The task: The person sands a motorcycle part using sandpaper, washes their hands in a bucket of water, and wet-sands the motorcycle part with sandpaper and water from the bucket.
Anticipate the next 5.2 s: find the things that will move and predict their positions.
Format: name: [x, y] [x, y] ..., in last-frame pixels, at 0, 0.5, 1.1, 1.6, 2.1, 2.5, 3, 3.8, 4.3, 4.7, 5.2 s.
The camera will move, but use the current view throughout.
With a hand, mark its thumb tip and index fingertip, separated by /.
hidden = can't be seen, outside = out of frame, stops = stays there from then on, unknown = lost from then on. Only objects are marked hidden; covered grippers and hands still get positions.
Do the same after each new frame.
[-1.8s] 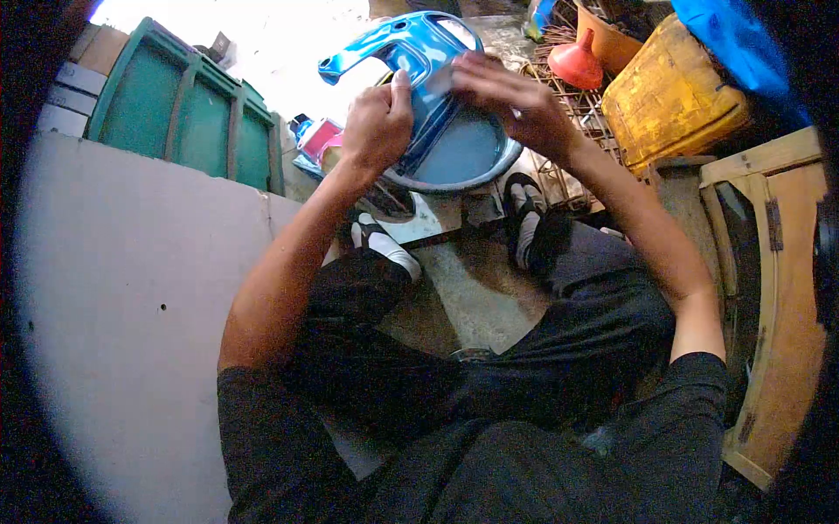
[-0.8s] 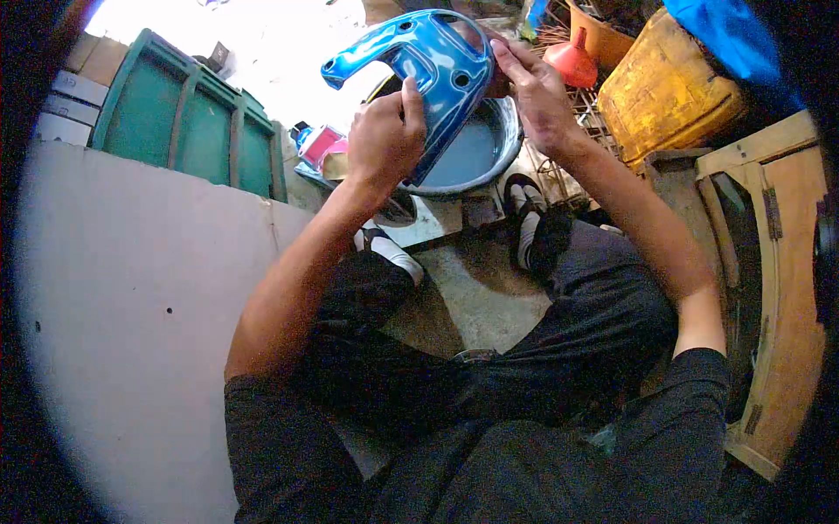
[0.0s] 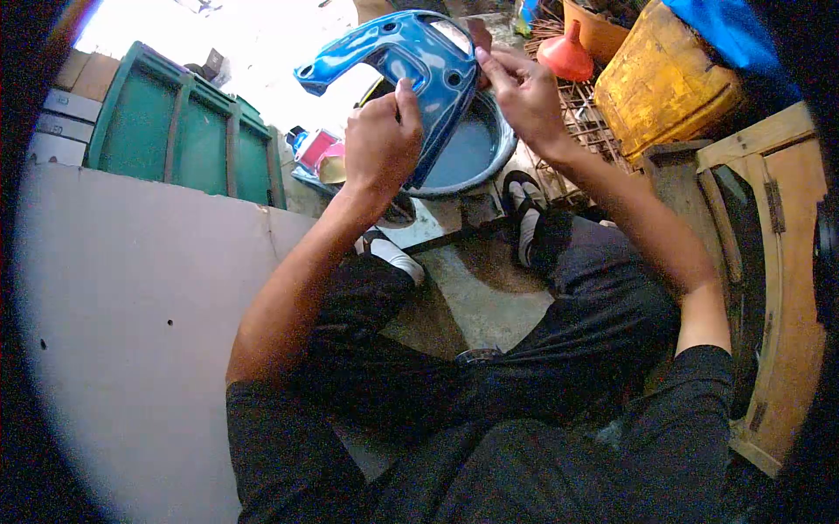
glossy blue motorcycle fairing: [412, 65] [413, 70] [429, 73] [422, 73] [434, 75] [404, 71] [408, 78] [400, 75] [391, 72] [399, 79] [381, 126]
folded reddish-brown sandpaper: [480, 37] [477, 49] [483, 38] [472, 48] [481, 38] [475, 25] [453, 44] [422, 79] [390, 138] [412, 101] [426, 114]
left hand: [410, 81]/[404, 119] [411, 87]/[403, 123] [430, 95]/[417, 128] [423, 91]/[413, 130] [427, 92]/[417, 129] [382, 78]/[369, 129] [385, 83]/[376, 133] [387, 74]/[393, 123] [380, 78]/[394, 99] [399, 77]/[408, 120] [392, 144]/[410, 174]
right hand: [480, 59]/[474, 68] [478, 67]/[479, 83] [485, 54]/[482, 69] [482, 65]/[478, 74] [486, 61]/[485, 79] [485, 53]/[479, 67] [472, 65]/[464, 54] [448, 104]/[436, 91] [438, 149]/[417, 141] [445, 120]/[422, 104] [453, 135]/[440, 119]

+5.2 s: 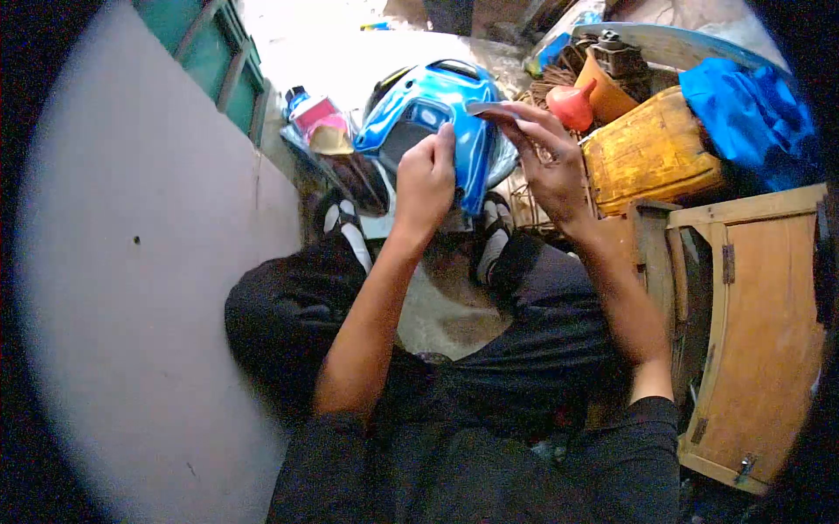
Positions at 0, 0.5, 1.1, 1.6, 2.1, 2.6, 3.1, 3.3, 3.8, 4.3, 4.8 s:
glossy blue motorcycle fairing: [442, 107] [458, 115] [450, 126] [456, 130] [452, 128] [450, 131] [461, 144] [462, 145] [466, 149] stops
folded reddish-brown sandpaper: [492, 113] [526, 121] [520, 110] [487, 144] [491, 162] [495, 154] [506, 169] [507, 170] [514, 154] [510, 179] [520, 160]
left hand: [450, 126]/[447, 161] [473, 142]/[469, 172] [436, 119]/[448, 120] [447, 120]/[461, 121] [439, 115]/[448, 115] [441, 119]/[448, 123] [448, 131]/[458, 137] [452, 133]/[463, 138] [455, 139]/[465, 144] [462, 141]/[471, 146] [464, 141]/[474, 149]
right hand: [508, 139]/[503, 122] [508, 128]/[511, 104] [512, 136]/[505, 120] [516, 161]/[500, 151] [499, 185]/[491, 168] [501, 171]/[490, 156] [518, 186]/[499, 173] [519, 185]/[501, 173] [522, 176]/[509, 165] [527, 178]/[511, 169] [531, 172]/[516, 158]

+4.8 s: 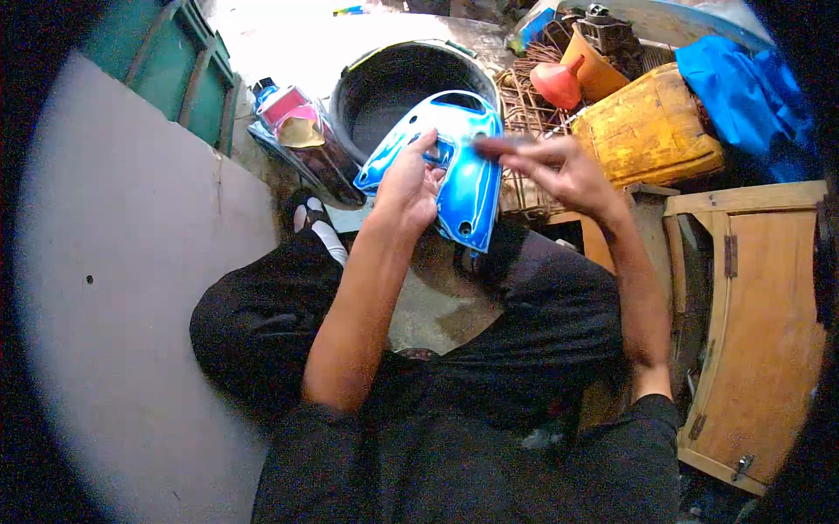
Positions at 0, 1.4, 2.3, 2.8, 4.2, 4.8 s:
folded reddish-brown sandpaper: [498, 145] [485, 173] [497, 144] [486, 168] [500, 122] [498, 117]
left hand: [434, 127]/[447, 134] [430, 124]/[444, 129] [431, 126]/[441, 131] [428, 124]/[439, 129] [443, 123]/[451, 131] [461, 130]/[460, 131]
right hand: [511, 159]/[494, 143] [506, 196]/[489, 188] [506, 175]/[488, 161] [507, 190]/[491, 177] [507, 140]/[494, 124] [498, 133]/[497, 129]

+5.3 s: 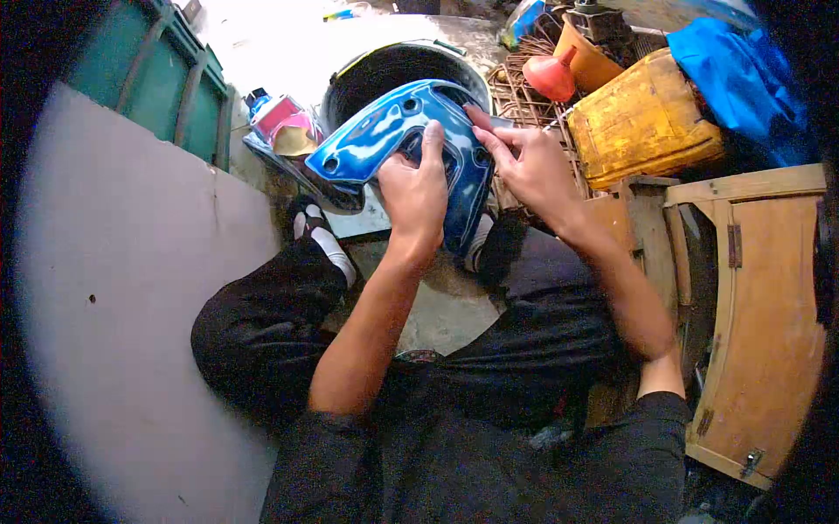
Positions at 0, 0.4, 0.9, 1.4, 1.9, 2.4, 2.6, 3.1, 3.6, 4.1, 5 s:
left hand: [436, 127]/[437, 128] [438, 125]/[440, 128] [440, 123]/[439, 128] [444, 124]/[449, 140] [444, 117]/[445, 129] [463, 134]/[459, 147] [451, 131]/[448, 139] [456, 135]/[449, 141] [463, 140]/[452, 149] [440, 125]/[435, 130] [431, 130]/[433, 137]
right hand: [482, 138]/[487, 144] [477, 131]/[475, 108] [480, 133]/[483, 135] [487, 133]/[486, 131] [496, 130]/[494, 125] [490, 120]/[487, 117] [478, 131]/[480, 132] [479, 125]/[476, 130] [484, 117]/[480, 126] [477, 137]/[474, 145] [474, 142]/[474, 144]

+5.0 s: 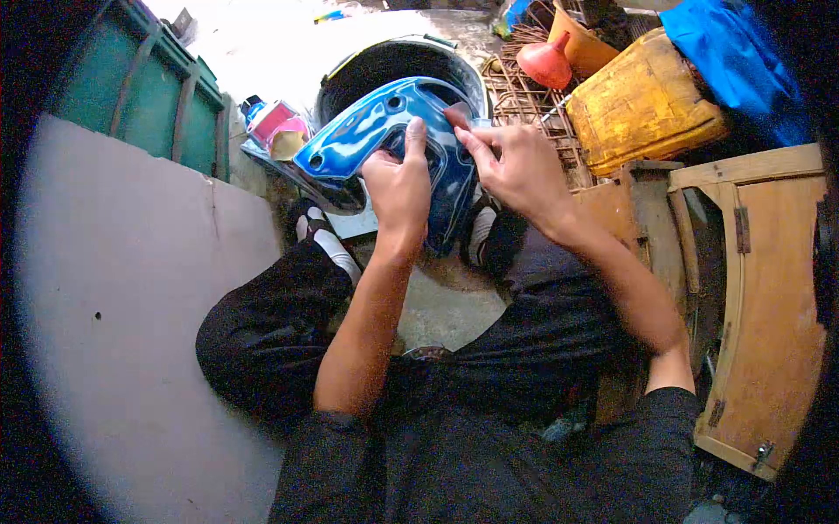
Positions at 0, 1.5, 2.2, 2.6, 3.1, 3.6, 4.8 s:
glossy blue motorcycle fairing: [412, 131] [405, 127] [408, 128] [413, 127] [405, 127] [401, 130] [383, 125]
folded reddish-brown sandpaper: [460, 118] [451, 110] [467, 104] [471, 102] [464, 103] [461, 110] [442, 115]
left hand: [421, 126]/[424, 133] [400, 116]/[410, 128] [413, 118]/[417, 121] [425, 117]/[425, 120] [413, 122]/[416, 125] [410, 120]/[415, 125] [371, 113]/[386, 119]
right hand: [465, 135]/[466, 137] [456, 132]/[441, 107] [466, 120]/[476, 129] [472, 121]/[476, 122] [465, 122]/[471, 131] [462, 127]/[469, 137] [453, 144]/[435, 123]

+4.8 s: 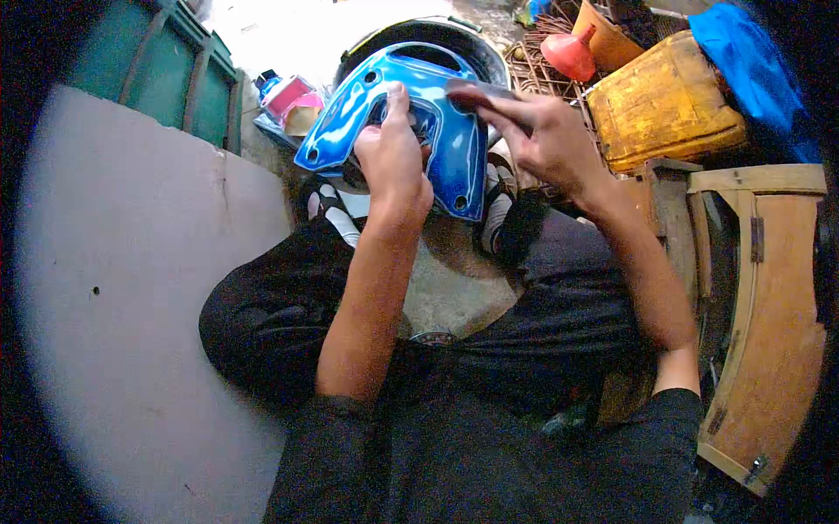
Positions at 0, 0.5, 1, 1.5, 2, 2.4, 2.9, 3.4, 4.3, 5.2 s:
glossy blue motorcycle fairing: [409, 101] [411, 100] [420, 97] [414, 96] [416, 101] [408, 104] [408, 110] [410, 109] [407, 110] [424, 112]
folded reddish-brown sandpaper: [472, 94] [469, 108] [479, 103] [472, 119] [459, 150] [460, 170] [466, 149] [464, 166] [458, 177] [489, 110]
left hand: [398, 88]/[412, 95] [404, 89]/[417, 99] [391, 83]/[419, 77] [381, 90]/[412, 93] [373, 93]/[413, 104] [362, 97]/[400, 105] [363, 104]/[403, 105] [367, 100]/[403, 105] [364, 103]/[400, 111] [391, 106]/[415, 103]
right hand: [482, 124]/[464, 102] [490, 133]/[464, 110] [493, 133]/[476, 110] [490, 148]/[475, 133] [485, 173]/[470, 160] [487, 187]/[466, 173] [488, 168]/[472, 161] [488, 188]/[464, 171] [484, 198]/[453, 184] [500, 127]/[479, 115]

